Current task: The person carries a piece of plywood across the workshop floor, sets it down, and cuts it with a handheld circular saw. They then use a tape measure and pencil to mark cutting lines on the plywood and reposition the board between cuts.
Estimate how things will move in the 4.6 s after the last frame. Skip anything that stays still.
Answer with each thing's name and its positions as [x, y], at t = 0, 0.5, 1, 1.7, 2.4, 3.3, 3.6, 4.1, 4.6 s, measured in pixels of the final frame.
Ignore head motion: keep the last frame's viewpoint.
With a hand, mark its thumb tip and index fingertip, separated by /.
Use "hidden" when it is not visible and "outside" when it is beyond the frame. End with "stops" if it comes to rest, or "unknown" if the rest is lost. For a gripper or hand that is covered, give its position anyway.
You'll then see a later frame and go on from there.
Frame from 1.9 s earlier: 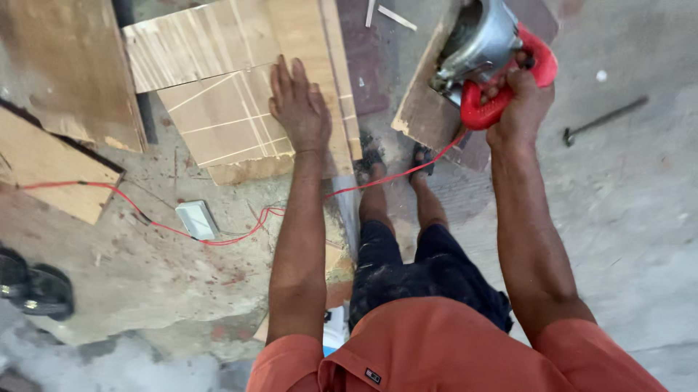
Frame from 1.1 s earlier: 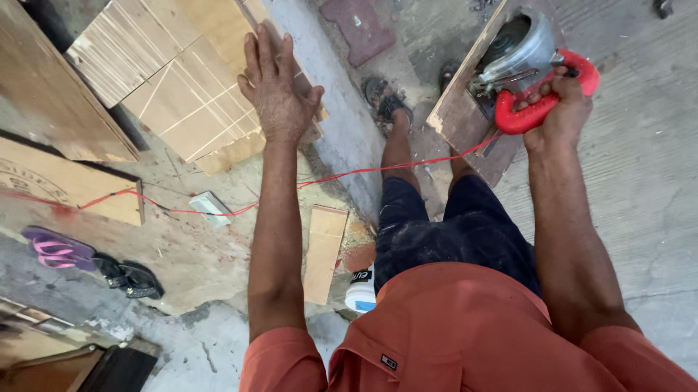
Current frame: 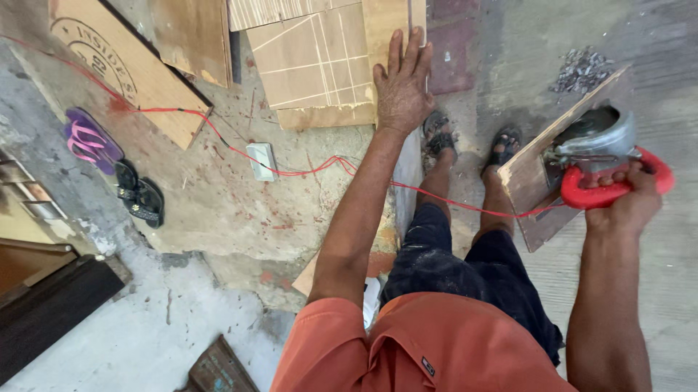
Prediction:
red circular saw with wooden base plate: [589, 158] [585, 161] [579, 161] [557, 170] [531, 161] [209, 233] [197, 210] [218, 157] [190, 147]
scored plywood board: [311, 52] [311, 52] [311, 52] [311, 52] [311, 52] [311, 52] [311, 52] [311, 52] [321, 32]
long plywood strip: [384, 27] [384, 27] [390, 33] [290, 108] [237, 225] [252, 231] stops
left hand: [424, 95]/[427, 44] [436, 91]/[434, 36] [418, 71]/[367, 30] [317, 216]/[275, 191] [296, 243]/[268, 242] [220, 231]/[200, 214] [191, 199]/[182, 182] [197, 124]/[196, 116] [215, 91]/[214, 89]
right hand: [632, 166]/[631, 170] [634, 160]/[634, 168] [621, 163]/[626, 156] [605, 155]/[600, 165] [590, 147]/[591, 151] [204, 207]/[207, 204] [322, 187]/[322, 164] [406, 60]/[427, 27] [393, 67]/[392, 55]

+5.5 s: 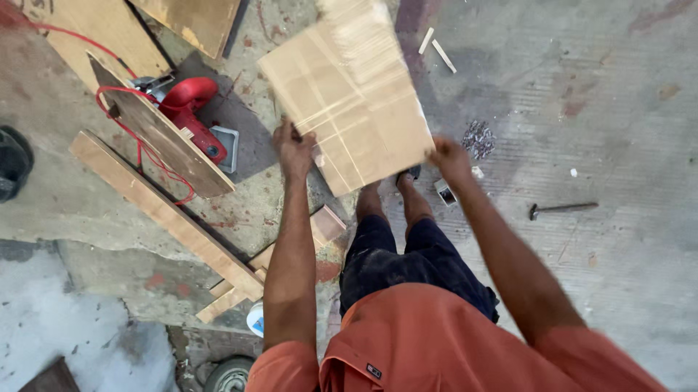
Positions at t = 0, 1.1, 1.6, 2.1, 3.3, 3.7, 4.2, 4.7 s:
scored plywood board: [349, 100] [356, 88] [342, 105] stops
left hand: [316, 124]/[290, 96] [306, 104]/[296, 91] [308, 207]/[307, 202] [380, 298]/[381, 301] [376, 264]/[377, 264] [366, 262]/[366, 262] [364, 274]/[356, 260] [357, 291]/[356, 275]
right hand: [419, 140]/[420, 131] [389, 167]/[390, 155] [403, 187]/[406, 168] [447, 200]/[452, 177] [434, 217]/[434, 194] [442, 213]/[442, 191] [442, 205]/[443, 182] [430, 192]/[428, 171]

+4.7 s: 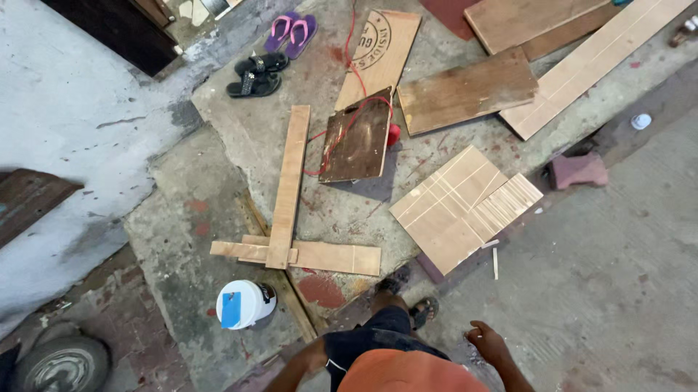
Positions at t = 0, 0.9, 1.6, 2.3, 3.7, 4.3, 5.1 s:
blue and white tape measure: hidden [409, 275] [434, 290] [430, 303] [458, 308] [451, 308] [447, 304]
left hand: [340, 355]/[348, 343] [399, 262]/[411, 263] [447, 284]/[442, 273] [428, 288]/[427, 289] [402, 240]/[403, 240] [398, 220]/[394, 217] [386, 224]/[383, 224]
right hand: [460, 326]/[467, 313] [418, 310]/[430, 274] [420, 301]/[430, 269] [423, 301]/[432, 289] [444, 306]/[450, 302] stops

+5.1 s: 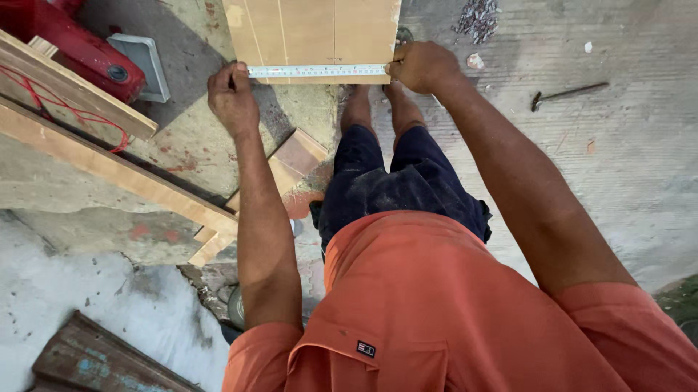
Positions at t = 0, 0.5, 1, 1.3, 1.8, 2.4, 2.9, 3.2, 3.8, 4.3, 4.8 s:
blue and white tape measure: [393, 70] [392, 74] [388, 75] [380, 113] [479, 169] [500, 141] [497, 156] [497, 155] [493, 151] [460, 88] [399, 71]
left hand: [240, 63]/[237, 64] [238, 61]/[234, 62] [244, 79]/[222, 70] [253, 141]/[250, 140] [413, 140]/[408, 134] [441, 52]/[436, 53] [439, 45]/[433, 40] [453, 42]/[447, 37] [456, 55]/[452, 60] [422, 136]/[425, 126] [280, 106]/[278, 100]
right hand: [389, 70]/[391, 63] [388, 76]/[385, 66] [385, 74]/[384, 67] [380, 111]/[384, 110] [480, 154]/[473, 160] [506, 131]/[501, 130] [505, 147]/[497, 146] [505, 147]/[497, 146] [498, 140]/[488, 144] [458, 88]/[458, 85] [390, 72]/[395, 65]

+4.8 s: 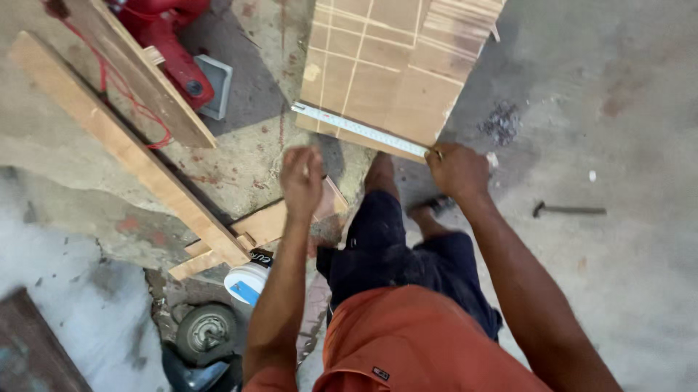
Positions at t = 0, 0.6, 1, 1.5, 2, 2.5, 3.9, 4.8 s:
blue and white tape measure: [434, 156] [423, 165] [414, 159] [410, 156] [409, 156] [409, 156] [407, 174] [412, 169]
small marking nail: hidden hidden [386, 136] [374, 148] [374, 149] [375, 150] hidden [368, 152]
left hand: [318, 155]/[318, 149] [329, 129]/[331, 123] [382, 137]/[384, 131] [380, 148]/[379, 143] [382, 147]/[381, 142] [382, 147]/[381, 143] [373, 153]/[374, 146] [377, 145]/[377, 142]
right hand: [427, 154]/[432, 149] [421, 163]/[427, 163] [414, 159]/[422, 158] [414, 153]/[418, 154] [412, 153]/[417, 153] [411, 153]/[417, 155] [394, 167]/[399, 166] [397, 163]/[402, 162]

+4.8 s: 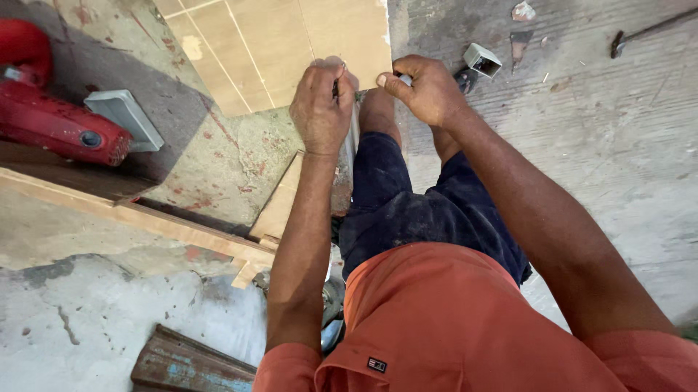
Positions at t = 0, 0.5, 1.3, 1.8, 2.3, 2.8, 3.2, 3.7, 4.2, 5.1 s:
blue and white tape measure: [404, 79] [402, 81] [399, 81] [399, 85] [410, 83] [394, 104] [343, 3] outside outside outside
small marking nail: [335, 88] [334, 89] [333, 89] [338, 95] [294, 117] [365, 94] [298, 12] outside outside outside
left hand: [341, 74]/[338, 71] [345, 80]/[340, 72] [341, 74]/[336, 69] [344, 80]/[341, 79] [312, 99]/[311, 100] [383, 88]/[381, 86] [328, 4]/[322, 0] outside outside outside
right hand: [380, 82]/[389, 76] [379, 81]/[386, 72] [376, 82]/[382, 73] [377, 85]/[382, 74] [391, 89]/[400, 71] [391, 121]/[375, 62] [345, 21]/outside outside outside outside

